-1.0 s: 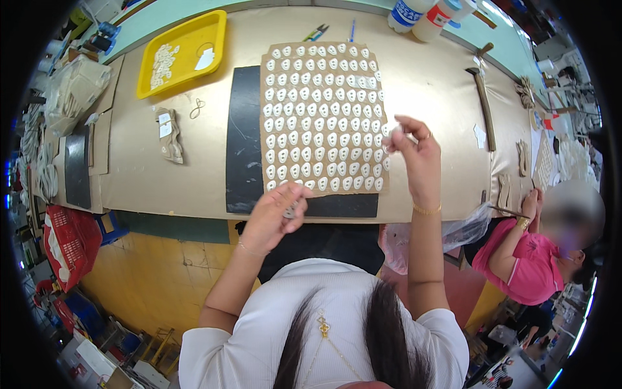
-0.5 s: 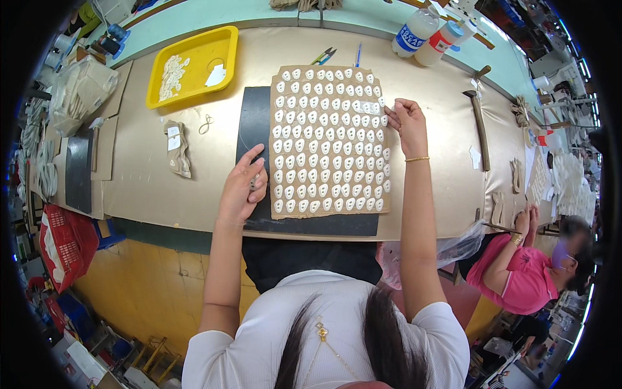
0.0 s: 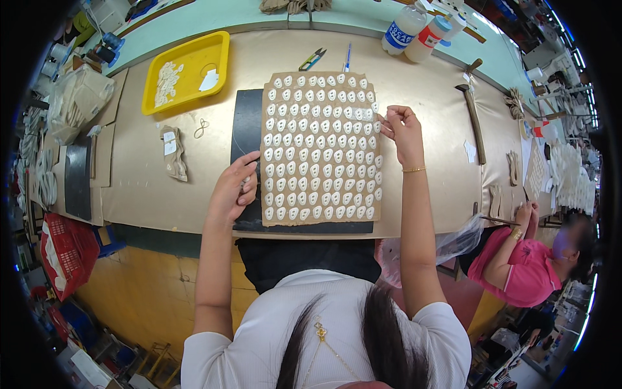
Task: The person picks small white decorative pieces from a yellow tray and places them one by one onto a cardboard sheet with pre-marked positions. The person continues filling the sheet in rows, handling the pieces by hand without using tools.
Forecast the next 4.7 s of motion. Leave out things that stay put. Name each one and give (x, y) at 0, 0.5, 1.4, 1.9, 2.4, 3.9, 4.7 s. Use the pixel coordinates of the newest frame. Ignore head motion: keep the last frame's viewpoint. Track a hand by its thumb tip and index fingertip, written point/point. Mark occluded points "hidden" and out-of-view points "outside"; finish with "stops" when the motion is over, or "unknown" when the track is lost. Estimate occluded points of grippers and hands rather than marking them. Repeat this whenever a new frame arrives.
cardboard sheet covered with white pieces: (322, 149) (312, 185) stops
small white decorative piece: (386, 116) (383, 148) (367, 112) (349, 103) (289, 110) stops
small white decorative piece: hidden hidden (266, 205) (261, 206) (253, 209) (304, 109) hidden
small white decorative piece: (243, 185) (230, 223) (253, 223) (251, 224) (244, 228) (262, 212) (259, 213)
left hand: (253, 164)/(260, 157) (229, 202)/(240, 202) (258, 199)/(264, 199) (255, 201)/(260, 199) (247, 204)/(252, 202) (263, 191)/(268, 175) (261, 187)/(266, 189)
right hand: (389, 111)/(389, 110) (385, 144)/(386, 142) (374, 111)/(370, 104) (349, 105)/(344, 97) (293, 108)/(296, 106) (307, 108)/(312, 106) (310, 108)/(319, 97)

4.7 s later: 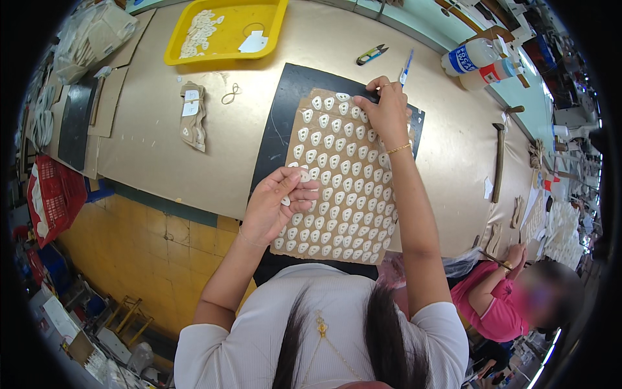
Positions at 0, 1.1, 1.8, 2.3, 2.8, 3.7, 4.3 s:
small white decorative piece: (304, 175) (328, 88) (319, 91) stops
small white decorative piece: (286, 201) (286, 208) (280, 198) (342, 135) (393, 86) (371, 101) hidden
left hand: (294, 173)/(299, 176) (296, 192)/(301, 167) (263, 164)/(295, 156) (251, 172)/(286, 148) (267, 169)/(250, 140) (272, 163)/(260, 141) (267, 161)/(253, 141)
right hand: (359, 98)/(370, 90) (334, 87)/(336, 84) (312, 103)/(319, 86) (321, 177)/(320, 171) (396, 84)/(395, 81) (376, 100)/(376, 100) (374, 103)/(375, 96)

